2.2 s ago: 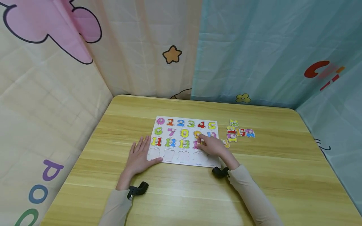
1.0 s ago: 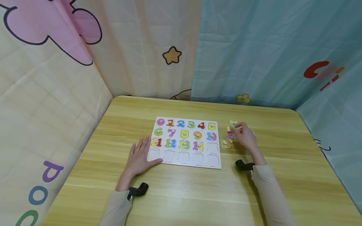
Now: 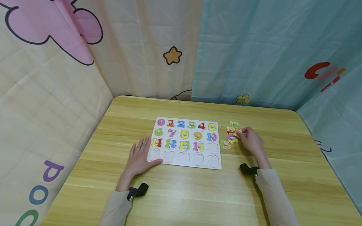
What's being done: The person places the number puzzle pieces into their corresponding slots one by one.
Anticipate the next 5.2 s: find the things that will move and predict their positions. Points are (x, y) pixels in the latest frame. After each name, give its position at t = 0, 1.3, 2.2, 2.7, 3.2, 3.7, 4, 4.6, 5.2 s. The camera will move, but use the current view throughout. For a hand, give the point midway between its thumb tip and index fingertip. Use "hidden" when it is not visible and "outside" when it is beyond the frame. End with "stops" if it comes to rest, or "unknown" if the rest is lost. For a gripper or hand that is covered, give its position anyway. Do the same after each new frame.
orange and red number 15 piece: (238, 133) (212, 147) stops
green and orange number 16 piece: (226, 144) hidden (225, 144) (224, 144) (230, 143) (237, 142) (238, 144) (225, 146) (161, 153)
right hand: (239, 134) (211, 149) (226, 144) (224, 144) (225, 141) (238, 143) (238, 145) (225, 148) (162, 154)

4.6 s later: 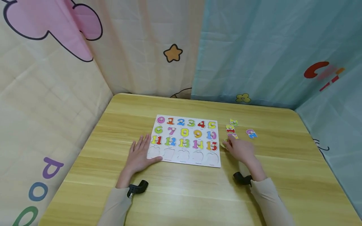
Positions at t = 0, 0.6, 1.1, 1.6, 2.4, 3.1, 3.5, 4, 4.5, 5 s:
green and orange number 16 piece: (225, 144) (161, 151) (153, 151) stops
yellow and pink number 17 piece: (232, 136) (232, 136) (232, 136) (232, 136) (232, 136) (232, 136) (232, 136) (233, 136) (228, 139) (191, 146)
right hand: (225, 146) (161, 152) (150, 152) (150, 153) (158, 151) (222, 132) (232, 136) (234, 138) (227, 141) (191, 146)

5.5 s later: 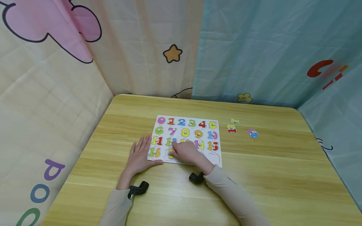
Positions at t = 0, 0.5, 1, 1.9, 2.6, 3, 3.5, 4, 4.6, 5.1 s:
red and yellow number 18 piece: (231, 128) (231, 128) (231, 128) hidden (230, 130) (214, 137) (187, 153) (183, 155) stops
right hand: (171, 154) (166, 155) (167, 155) (227, 125) (233, 132) (215, 140) (187, 154) (182, 157) (182, 158) (199, 145)

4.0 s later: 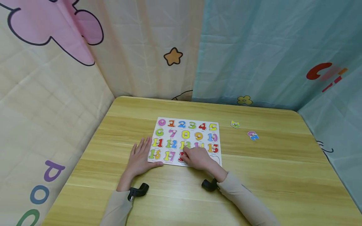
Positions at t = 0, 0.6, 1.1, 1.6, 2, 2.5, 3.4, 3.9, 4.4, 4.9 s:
yellow and green number 19 piece: (235, 124) (235, 124) (235, 124) (235, 124) (233, 125) (234, 125) (203, 150) (198, 159) stops
right hand: (182, 158) (182, 159) (200, 146) (238, 124) (238, 126) (236, 126) (206, 153) (201, 161) stops

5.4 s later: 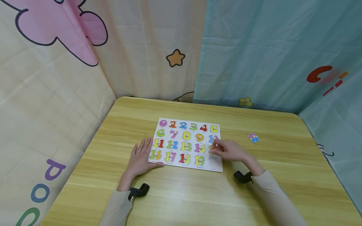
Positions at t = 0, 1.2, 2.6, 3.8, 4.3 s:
blue and pink number 20 piece: (253, 137) (255, 140) (214, 159) (213, 162) (213, 162)
right hand: (212, 152) (255, 139) (216, 161) (213, 164) (213, 164)

